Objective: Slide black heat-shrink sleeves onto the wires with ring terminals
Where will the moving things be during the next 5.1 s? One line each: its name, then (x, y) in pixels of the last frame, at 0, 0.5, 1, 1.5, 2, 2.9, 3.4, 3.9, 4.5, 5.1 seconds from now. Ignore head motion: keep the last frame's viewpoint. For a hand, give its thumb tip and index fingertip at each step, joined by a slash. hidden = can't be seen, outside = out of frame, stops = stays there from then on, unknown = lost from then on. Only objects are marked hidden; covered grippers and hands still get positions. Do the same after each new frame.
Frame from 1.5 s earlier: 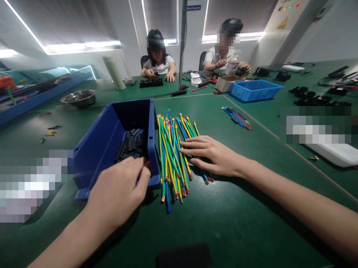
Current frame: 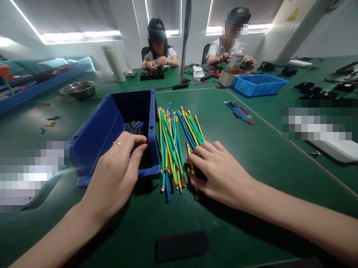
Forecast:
yellow wire with ring terminal: (192, 170) (193, 163) (193, 161) (205, 153) (205, 152) (207, 163) (208, 169) (199, 164) (200, 158) (199, 156)
black heat-shrink sleeve: hidden hidden (159, 155) (158, 156) (159, 161) (176, 175) (180, 165) (182, 165) (183, 159) (183, 157)
left hand: (144, 146)/(147, 144) (158, 166)/(170, 154) (158, 162)/(167, 152) (157, 162)/(165, 152) (161, 167)/(169, 153) (175, 180)/(179, 161) (166, 169)/(170, 160) (165, 170)/(170, 160) (132, 177)/(122, 200) (141, 168)/(147, 173)
right hand: (190, 173)/(191, 169) (197, 169)/(188, 151) (193, 165)/(199, 164) (196, 147)/(200, 152) (201, 152)/(199, 153) (192, 175)/(191, 176) (196, 166)/(191, 165) (196, 169)/(193, 164) (197, 162)/(195, 159) (205, 155)/(194, 153)

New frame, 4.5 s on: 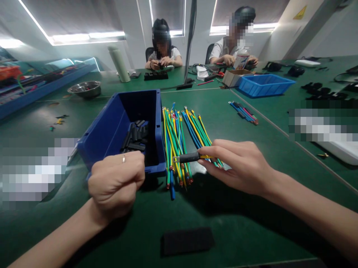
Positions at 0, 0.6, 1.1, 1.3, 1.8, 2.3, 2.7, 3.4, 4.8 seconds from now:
yellow wire with ring terminal: (206, 157) (205, 155) (201, 157) (202, 157) (204, 159) (205, 158) (205, 162) (202, 164) (217, 120)
black heat-shrink sleeve: (190, 157) (191, 155) (187, 160) (188, 159) (190, 162) (191, 161) (190, 165) (188, 168) (195, 107)
left hand: (141, 173)/(133, 195) (149, 165)/(155, 170) (169, 167)/(174, 167) (170, 168)/(175, 162) (172, 171)/(179, 161) (172, 173)/(181, 162) (178, 177)/(181, 164) (181, 182)/(180, 170) (146, 141)/(142, 144)
right hand: (204, 160)/(201, 157) (212, 154)/(201, 151) (209, 159)/(196, 153) (205, 163)/(195, 151) (202, 163)/(195, 154) (203, 161)/(195, 153) (202, 166)/(194, 158) (200, 169)/(193, 160) (222, 127)/(226, 132)

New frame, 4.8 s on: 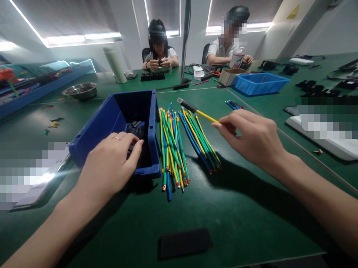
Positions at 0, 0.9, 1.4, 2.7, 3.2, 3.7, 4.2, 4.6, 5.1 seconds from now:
yellow wire with ring terminal: (211, 119) (212, 127) (214, 120) (236, 112) stops
black heat-shrink sleeve: (189, 107) (205, 117) (202, 109) (230, 105) stops
left hand: (142, 142)/(138, 146) (146, 149)/(143, 166) (147, 150)/(140, 167) (146, 151)/(139, 166) (146, 149)/(142, 158) (146, 151)/(143, 161) (151, 154)/(145, 168) (150, 154)/(144, 160) (150, 160)/(147, 162)
right hand: (218, 126)/(222, 131) (219, 137)/(216, 137) (219, 126)/(215, 126) (237, 121)/(238, 123) (237, 119)/(236, 119) (205, 141)/(200, 133) stops

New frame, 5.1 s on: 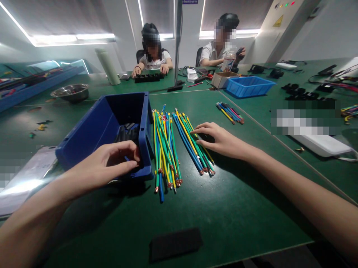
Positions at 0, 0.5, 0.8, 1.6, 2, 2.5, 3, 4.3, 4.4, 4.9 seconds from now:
bunch of blue, green and yellow wires: (193, 142) (193, 142) (193, 142) (193, 142) (192, 143) (187, 142) stops
left hand: (141, 162)/(138, 164) (144, 169)/(139, 170) (145, 171)/(138, 171) (143, 169)/(137, 168) (146, 168)/(140, 168) stops
right hand: (197, 143)/(190, 135) (197, 144)/(189, 136) (197, 144)/(189, 136) (198, 142)/(190, 133) (195, 147)/(180, 140) (187, 159)/(176, 155) (191, 156)/(183, 155) (193, 154)/(187, 156) (193, 156)/(189, 158) (187, 165)/(172, 147)

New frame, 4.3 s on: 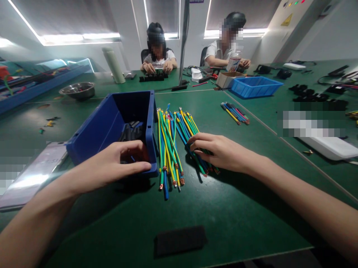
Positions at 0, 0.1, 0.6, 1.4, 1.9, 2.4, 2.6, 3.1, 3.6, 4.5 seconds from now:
green-yellow wire with ring terminal: hidden hidden hidden (199, 144) (199, 144) (200, 145) (201, 144) (203, 134) (210, 133) (203, 141)
black heat-shrink sleeve: hidden hidden hidden hidden hidden hidden hidden (153, 169) (147, 167) (148, 153)
left hand: (153, 166)/(150, 165) (154, 165)/(150, 165) (153, 166)/(148, 165) (154, 165)/(144, 166) (149, 168)/(145, 165) (148, 168)/(143, 167) (149, 165)/(144, 164) (152, 172)/(148, 169) (153, 170)/(146, 166) (152, 160)/(151, 154)
right hand: (198, 153)/(192, 155) (198, 155)/(194, 157) (192, 163)/(177, 146) (195, 146)/(189, 135) (196, 145)/(188, 136) (197, 146)/(191, 134) (200, 146)/(193, 132) (205, 139)/(201, 133) (213, 133)/(211, 135) (208, 142)/(207, 143)

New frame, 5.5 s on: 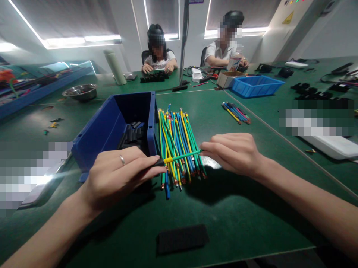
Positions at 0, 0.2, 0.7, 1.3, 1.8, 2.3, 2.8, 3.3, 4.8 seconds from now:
green-yellow wire with ring terminal: (196, 153) (195, 153) (196, 151) (195, 149) (195, 150) (190, 162) (194, 148) (195, 148) (192, 149)
black heat-shrink sleeve: (158, 163) (158, 164) (157, 158) (157, 157) (156, 161) (160, 172) (169, 151) (172, 155) (175, 152)
left hand: (161, 169)/(160, 161) (161, 170)/(163, 161) (161, 165)/(158, 153) (160, 164)/(159, 155) (163, 169)/(163, 158) (171, 177)/(169, 155) (160, 160)/(160, 144) (162, 163)/(168, 153) (160, 160)/(166, 149)
right hand: (202, 152)/(204, 153) (202, 153)/(204, 153) (203, 153)/(204, 153) (202, 151)/(202, 148) (203, 151)/(202, 152) (195, 163)/(194, 162) (202, 149)/(200, 147) (201, 149)/(199, 147) (209, 147)/(192, 145)

